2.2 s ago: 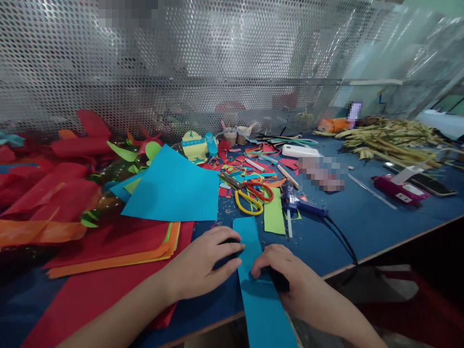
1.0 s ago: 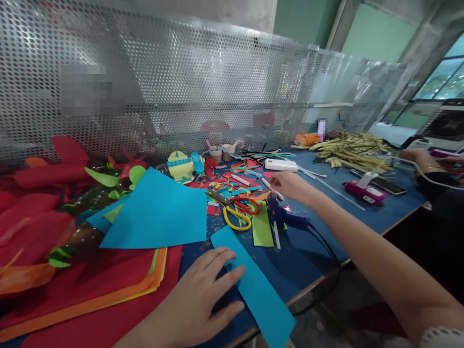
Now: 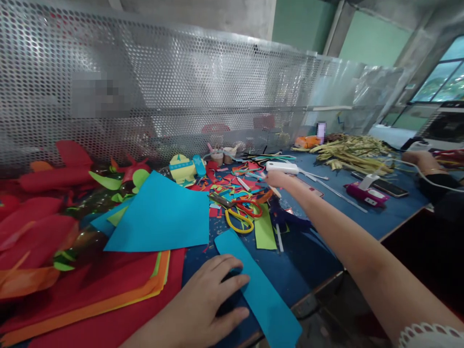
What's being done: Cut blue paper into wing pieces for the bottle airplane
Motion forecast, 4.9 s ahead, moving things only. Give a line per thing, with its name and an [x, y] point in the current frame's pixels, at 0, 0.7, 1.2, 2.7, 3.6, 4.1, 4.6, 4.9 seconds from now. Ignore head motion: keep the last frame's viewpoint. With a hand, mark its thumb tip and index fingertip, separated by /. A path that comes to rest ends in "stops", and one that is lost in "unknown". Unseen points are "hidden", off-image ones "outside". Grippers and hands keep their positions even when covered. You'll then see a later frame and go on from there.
cream-white pen: hidden [231, 232] [233, 237] [239, 223] [241, 219] [241, 218] [243, 221] [242, 223]
left hand: [243, 309]/[252, 279] [215, 250]/[219, 241] [219, 259]/[225, 251] [222, 290]/[243, 271] [223, 265]/[228, 253] [206, 273]/[234, 260] [210, 280]/[239, 261] [213, 281]/[239, 265]

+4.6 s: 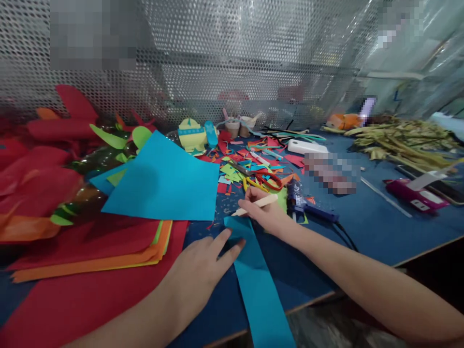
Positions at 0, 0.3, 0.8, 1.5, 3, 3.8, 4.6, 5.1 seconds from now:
cream-white pen: [255, 205] [253, 206] [252, 211] [251, 212] [256, 207] [261, 206] [266, 200] [252, 213]
left hand: [209, 256]/[243, 242] [212, 258]/[242, 247] [214, 259]/[241, 248] [215, 259]/[240, 248] [213, 259]/[240, 248] [214, 259]/[241, 247] [217, 256]/[239, 245] [216, 261]/[235, 251]
right hand: [239, 203]/[249, 207] [237, 206]/[249, 209] [235, 211]/[245, 212] [235, 213]/[245, 214] [242, 206]/[251, 209] [250, 207]/[258, 207] [247, 201]/[258, 204] [236, 214]/[245, 215]

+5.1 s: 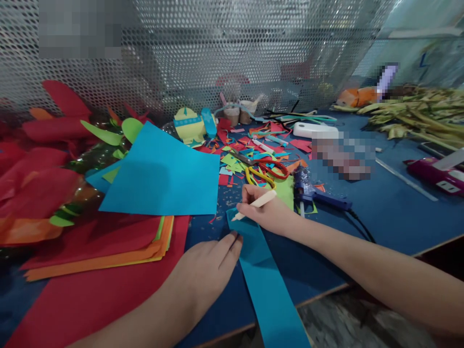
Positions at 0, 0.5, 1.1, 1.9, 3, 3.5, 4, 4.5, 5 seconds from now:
blue paper strip: [265, 276] [265, 276] [265, 276] [265, 276] [257, 255] [240, 249] [211, 234] [244, 255] [257, 265]
cream-white pen: [255, 205] [254, 207] [270, 191] [265, 199] [258, 228] [271, 194] [277, 189] [265, 197] [267, 188]
left hand: [220, 255]/[239, 244] [220, 256]/[239, 244] [219, 255]/[239, 244] [218, 256]/[240, 244] [223, 237]/[228, 223] [213, 234]/[212, 246] unknown
right hand: [238, 207]/[248, 208] [237, 210]/[248, 209] [255, 193]/[268, 195] [251, 200]/[266, 200] [254, 239]/[242, 234] [251, 202]/[259, 196] [256, 194]/[264, 192] [252, 210]/[254, 193] [245, 185]/[250, 191]

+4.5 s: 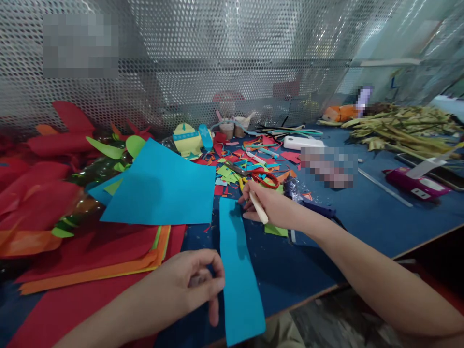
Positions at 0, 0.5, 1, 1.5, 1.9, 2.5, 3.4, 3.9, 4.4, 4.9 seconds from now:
blue paper strip: [238, 263] [250, 272] [256, 273] stops
cream-white pen: [257, 206] [258, 198] [247, 205] [245, 209] [245, 210] [244, 210] [253, 203] [255, 203] [255, 198] [247, 211]
left hand: [230, 279]/[220, 291] [219, 251]/[234, 236] stops
right hand: [245, 218]/[246, 202] [238, 196]/[243, 201] [231, 206]/[241, 207] [228, 212]/[238, 213] [228, 213]/[237, 214] [227, 210]/[239, 212] [242, 203]/[249, 205] [245, 205]/[251, 207] [239, 198]/[248, 203] [230, 213]/[239, 215]

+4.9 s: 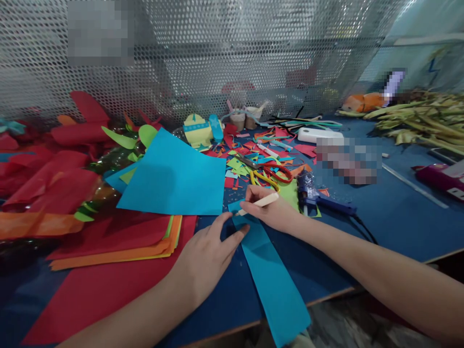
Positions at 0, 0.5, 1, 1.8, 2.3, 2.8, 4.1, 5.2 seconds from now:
cream-white pen: [258, 204] [258, 204] hidden [270, 193] [259, 202] [257, 204] hidden hidden
left hand: [229, 243]/[247, 227] [229, 243]/[247, 227] [228, 243]/[247, 228] [228, 243]/[247, 228] [228, 243]/[246, 228] [228, 244]/[247, 227] [221, 220]/[223, 197] [220, 230]/[226, 199]
right hand: [240, 205]/[250, 207] [240, 207]/[250, 209] [258, 193]/[268, 195] [256, 197]/[266, 198] [244, 205]/[253, 208] [241, 207]/[251, 210] [254, 188]/[258, 190] [236, 218]/[246, 216]

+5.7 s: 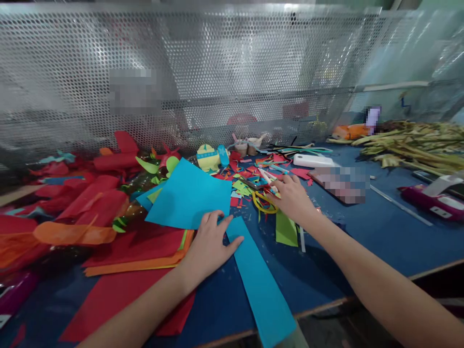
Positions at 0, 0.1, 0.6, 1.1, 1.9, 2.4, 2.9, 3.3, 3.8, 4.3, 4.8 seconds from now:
blue paper strip: [257, 276] [257, 276] [247, 258] [235, 252] [229, 225] [231, 224] [227, 225] [223, 222] [218, 226] [215, 225] [215, 225]
scissors with yellow and red handles: [261, 194] [261, 194] [256, 191] [260, 196] [264, 211] [258, 215] [257, 215] stops
left hand: [241, 235]/[233, 217] [240, 236]/[235, 218] [232, 219]/[226, 211] [225, 211]/[217, 214] [224, 185]/[223, 184] [230, 188]/[229, 190] [230, 188]/[228, 188] [227, 189]/[214, 180] [233, 195]/[216, 181] stops
right hand: [269, 193]/[271, 188] [266, 197]/[271, 190] [262, 197]/[265, 192] [251, 206]/[257, 213] [264, 218]/[272, 233] [262, 231]/[266, 240] [261, 234]/[263, 238] [258, 234]/[261, 237] [256, 235]/[259, 236] [256, 237]/[260, 237] [257, 236]/[263, 238]

